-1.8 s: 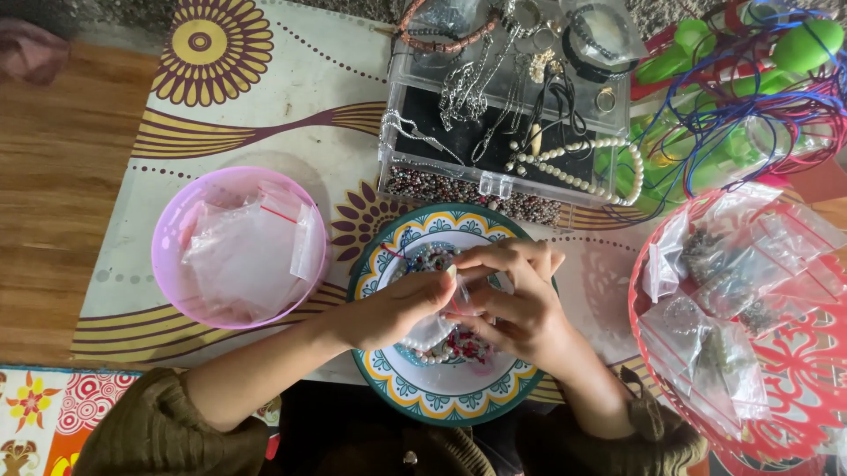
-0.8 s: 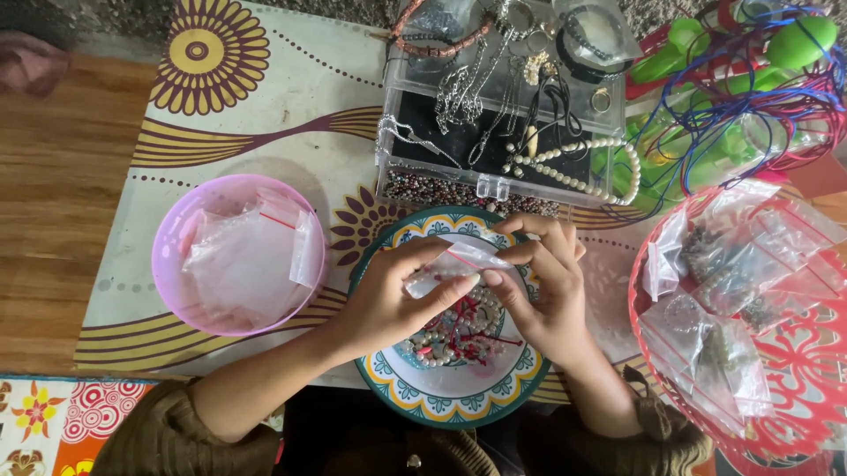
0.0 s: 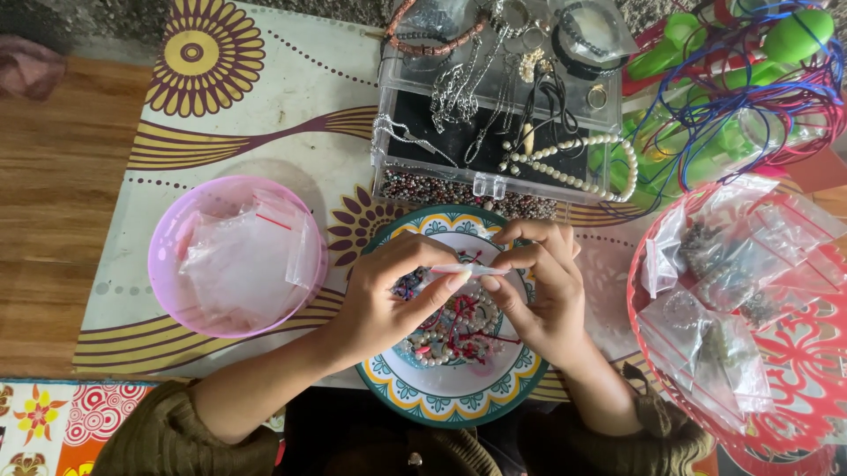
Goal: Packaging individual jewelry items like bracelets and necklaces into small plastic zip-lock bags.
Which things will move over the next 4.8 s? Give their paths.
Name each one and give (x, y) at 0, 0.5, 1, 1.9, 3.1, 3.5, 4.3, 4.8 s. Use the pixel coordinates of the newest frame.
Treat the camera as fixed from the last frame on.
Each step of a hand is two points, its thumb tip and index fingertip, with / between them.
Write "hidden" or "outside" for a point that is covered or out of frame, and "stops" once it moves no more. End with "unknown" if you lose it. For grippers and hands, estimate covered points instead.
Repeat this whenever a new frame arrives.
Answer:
zip bag with pearl bracelet: (468, 274) (470, 282) (473, 283) (475, 283) (455, 304) (645, 391) (804, 361) (775, 360)
left hand: (461, 279)/(463, 272) (465, 285)/(467, 278) (465, 288)/(466, 285) (464, 284)/(462, 285) (460, 287)/(450, 259) (644, 377)/(694, 335) (761, 335)/(760, 317) (676, 376)/(714, 319)
right hand: (482, 275)/(489, 271) (471, 289)/(481, 281) (475, 290)/(480, 282) (470, 288)/(476, 279) (469, 333)/(471, 309) (637, 372)/(682, 337) (816, 358)/(818, 306) (771, 428)/(791, 351)

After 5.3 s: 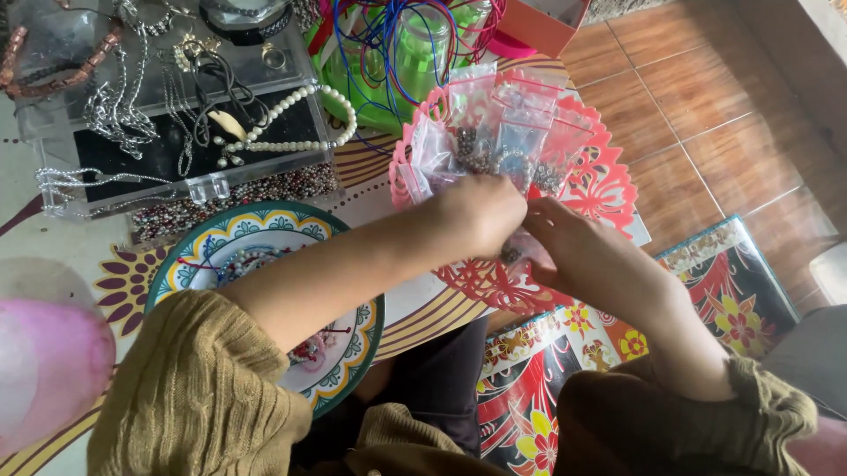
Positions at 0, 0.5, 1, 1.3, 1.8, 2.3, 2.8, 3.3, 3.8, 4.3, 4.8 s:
zip bag of dark metallic beads: (523, 246) (505, 214) (510, 218) (507, 207) (441, 158) (436, 107) (437, 187) (437, 188) (436, 188) (452, 147) (439, 149)
zip bag of silver beads: hidden hidden hidden hidden (468, 237) (445, 242) (498, 179) (465, 190) (456, 215) hidden hidden
left hand: (489, 216)/(488, 219) (480, 178)/(491, 149) (550, 183)/(518, 157) (513, 195)/(506, 184) (430, 127)/(428, 115) (418, 75)/(402, 68) (422, 140)/(430, 132) (451, 125)/(454, 127) (443, 151)/(436, 149) (464, 204)/(443, 198) (464, 181)/(466, 187)
right hand: (535, 265)/(527, 224) (550, 184)/(544, 154) (548, 278)/(549, 225) (559, 245)/(555, 241) (476, 223)/(461, 200) (434, 233)/(413, 199) (524, 154)/(534, 146) (472, 160)/(474, 151) (451, 195)/(455, 191) (443, 232)/(445, 218) (498, 233)/(521, 232)

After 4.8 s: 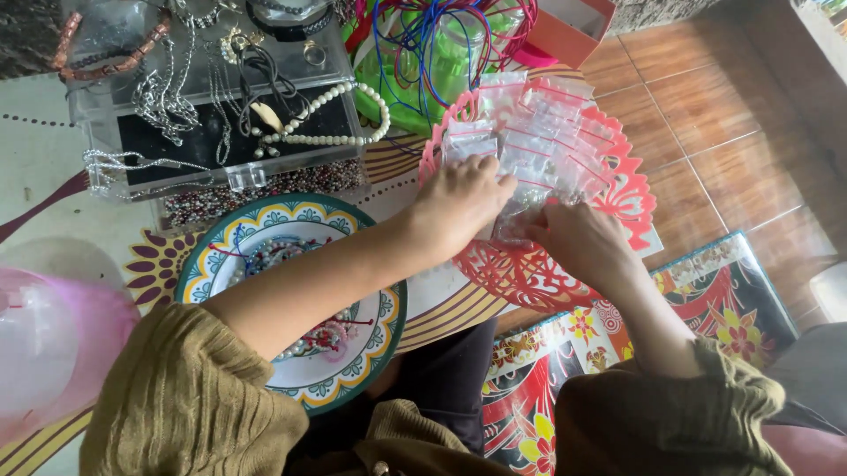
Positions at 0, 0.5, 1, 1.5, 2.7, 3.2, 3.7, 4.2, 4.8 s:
zip bag with pearl bracelet: (520, 216) (520, 216) (531, 219) (541, 227) (520, 227) stops
zip bag of silver beads: hidden hidden (482, 183) (535, 177) (537, 166) stops
left hand: (491, 179)/(493, 184) (495, 181)/(486, 141) (467, 148)/(481, 136) (546, 144)/(533, 123) (518, 186)/(533, 148) (513, 195)/(545, 129) (514, 199)/(526, 180) (444, 222)/(459, 193) outside
right hand: (520, 232)/(541, 233) (529, 214)/(551, 116) (555, 230)/(553, 185) (566, 249)/(556, 216) (583, 233)/(591, 187) (597, 192)/(603, 116) (562, 242)/(572, 191) (509, 254)/(528, 193) (70, 401)/outside

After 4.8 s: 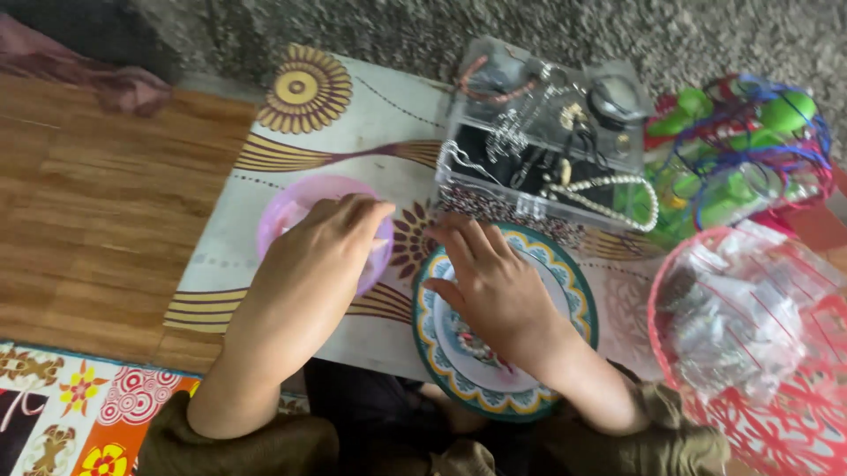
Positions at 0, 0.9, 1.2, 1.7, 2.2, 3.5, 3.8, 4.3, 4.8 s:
clear zip bag with red seal: hidden hidden (316, 172) (324, 188) (449, 215) (523, 271) (521, 261) (511, 259) (509, 260)
left hand: (363, 259)/(384, 216) (312, 195)/(317, 181) (302, 161)/(302, 139) (317, 183)/(314, 173) (437, 258)/(425, 235) (525, 288)/(540, 228) (528, 274)/(532, 215) (523, 276)/(515, 233) (523, 279)/(514, 244)
right hand: (434, 283)/(434, 231) (358, 231)/(341, 195) (330, 201)/(334, 183) (359, 176)/(364, 142) (485, 238)/(498, 239) (531, 287)/(540, 267) (534, 261)/(544, 248) (523, 260)/(514, 268) (533, 269)/(511, 265)

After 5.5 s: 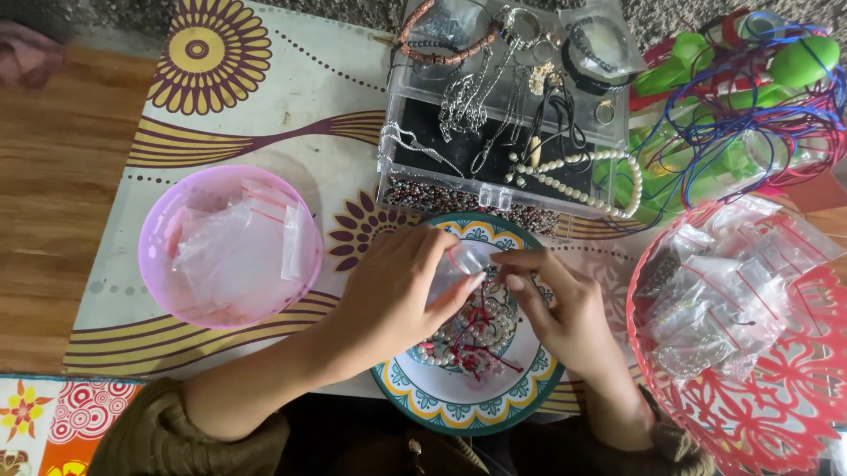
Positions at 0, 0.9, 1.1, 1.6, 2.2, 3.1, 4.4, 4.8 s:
clear zip bag with red seal: (458, 268) (424, 273) (421, 275) (450, 311) (443, 299) (444, 320) (437, 321) (437, 315)
red cord bracelet with beads: (496, 288) (518, 205) (536, 241) (528, 254) (491, 272) (467, 295) stops
left hand: (474, 278)/(456, 249) (404, 298)/(450, 231) (399, 261)/(463, 245) (451, 279)/(492, 290) (443, 267)/(491, 288) (451, 279)/(481, 331) (438, 270)/(497, 323) (438, 261)/(498, 305)
right hand: (507, 279)/(500, 257) (524, 221)/(534, 191) (534, 236)/(547, 225) (532, 250)/(547, 248) (501, 259)/(505, 251) (479, 301)/(471, 298) (541, 306)/(467, 298) (482, 300)/(470, 293)

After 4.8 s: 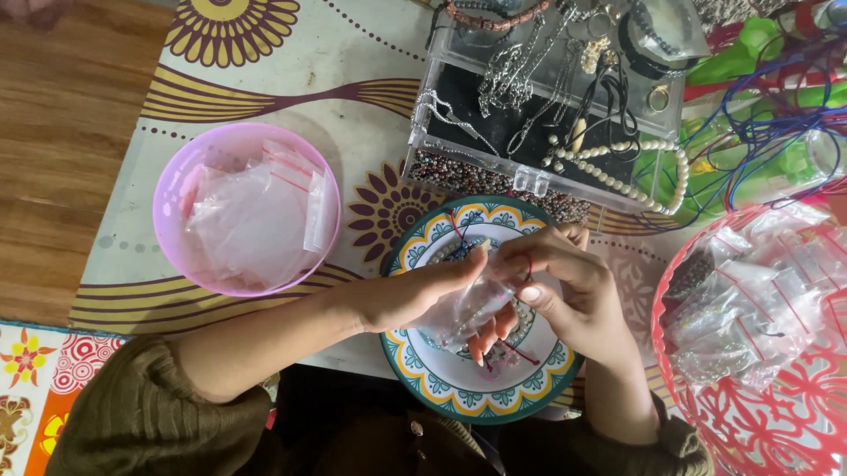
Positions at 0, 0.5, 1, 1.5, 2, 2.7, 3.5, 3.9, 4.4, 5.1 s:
clear zip bag with red seal: (468, 303) (472, 296) (470, 297) (472, 297) (478, 302) (479, 307) (477, 241) stops
red cord bracelet with beads: (500, 280) (497, 271) (490, 287) (480, 295) (485, 301) (478, 311) (482, 239) stops
pink and white bead bracelet: (497, 355) (497, 355) (497, 355) (497, 355) (497, 355) (497, 355) (497, 355) (496, 345) (488, 340) (507, 326)
left hand: (475, 246)/(533, 297) (474, 234)/(510, 321) (480, 234)/(521, 310) (475, 242)/(517, 313) (488, 253)/(516, 322) (493, 273)/(533, 305) (456, 242)/(505, 224) (453, 236)/(509, 228) (460, 245)/(510, 242) (457, 240)/(508, 242)
right hand: (520, 291)/(505, 282) (543, 254)/(525, 234) (560, 302)/(541, 194) (561, 306)/(520, 236) (591, 327)/(511, 249) (564, 334)/(506, 330) (476, 319)/(459, 306) (502, 328)/(488, 314) (484, 348)/(467, 312) (509, 339)/(488, 317)

